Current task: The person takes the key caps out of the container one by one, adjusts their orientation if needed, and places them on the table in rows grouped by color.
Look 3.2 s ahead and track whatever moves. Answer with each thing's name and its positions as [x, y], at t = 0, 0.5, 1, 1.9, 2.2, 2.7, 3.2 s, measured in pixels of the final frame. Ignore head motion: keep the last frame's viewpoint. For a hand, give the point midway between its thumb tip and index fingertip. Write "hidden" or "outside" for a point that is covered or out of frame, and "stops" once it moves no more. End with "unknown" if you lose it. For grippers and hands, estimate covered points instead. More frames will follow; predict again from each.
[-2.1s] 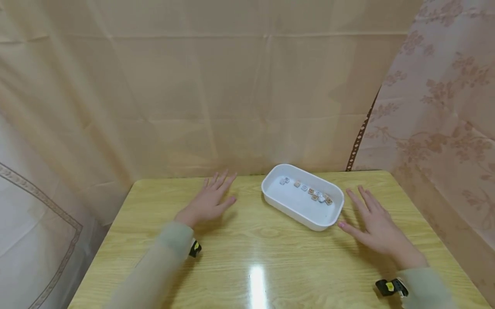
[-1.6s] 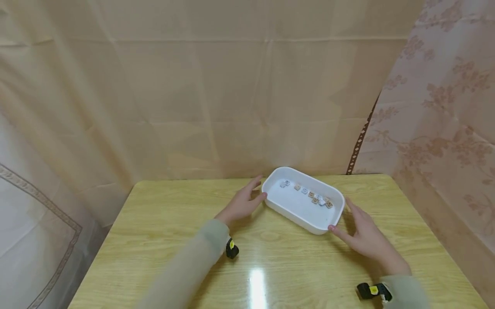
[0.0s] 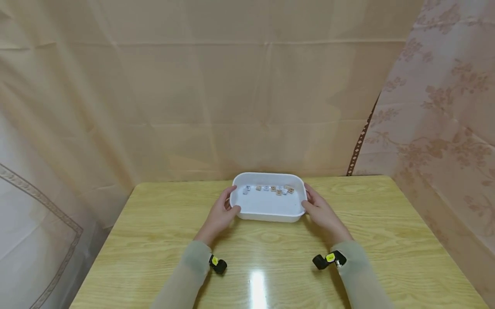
right hand: [304, 192] [301, 191] [302, 193] [304, 194] [304, 193] [304, 193] [285, 178]

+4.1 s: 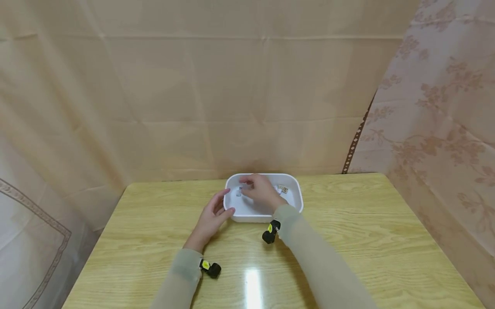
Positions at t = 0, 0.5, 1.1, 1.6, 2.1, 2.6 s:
right hand: [241, 186] [242, 189] [241, 197] [239, 192] [237, 188] [240, 191]

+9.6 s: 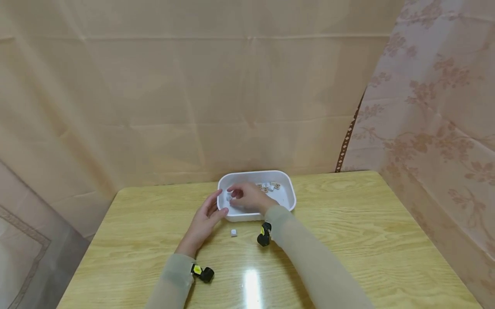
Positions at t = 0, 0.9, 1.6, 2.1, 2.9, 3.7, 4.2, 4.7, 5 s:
white key cap: [230, 197] [231, 201] [232, 198] [231, 198] [236, 190] [241, 211] [243, 225] [241, 234] [244, 233]
right hand: [229, 197] [231, 202] [230, 200] [230, 199] [235, 192] [240, 212] [242, 226] [238, 236] [241, 236]

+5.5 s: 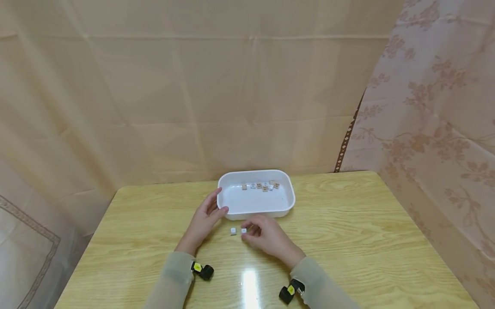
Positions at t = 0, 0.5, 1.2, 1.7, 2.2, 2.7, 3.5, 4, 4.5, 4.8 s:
right hand: [242, 232] [241, 231] [242, 231] [242, 230] [242, 230] [243, 231] [245, 231] [252, 223] [252, 197] unknown

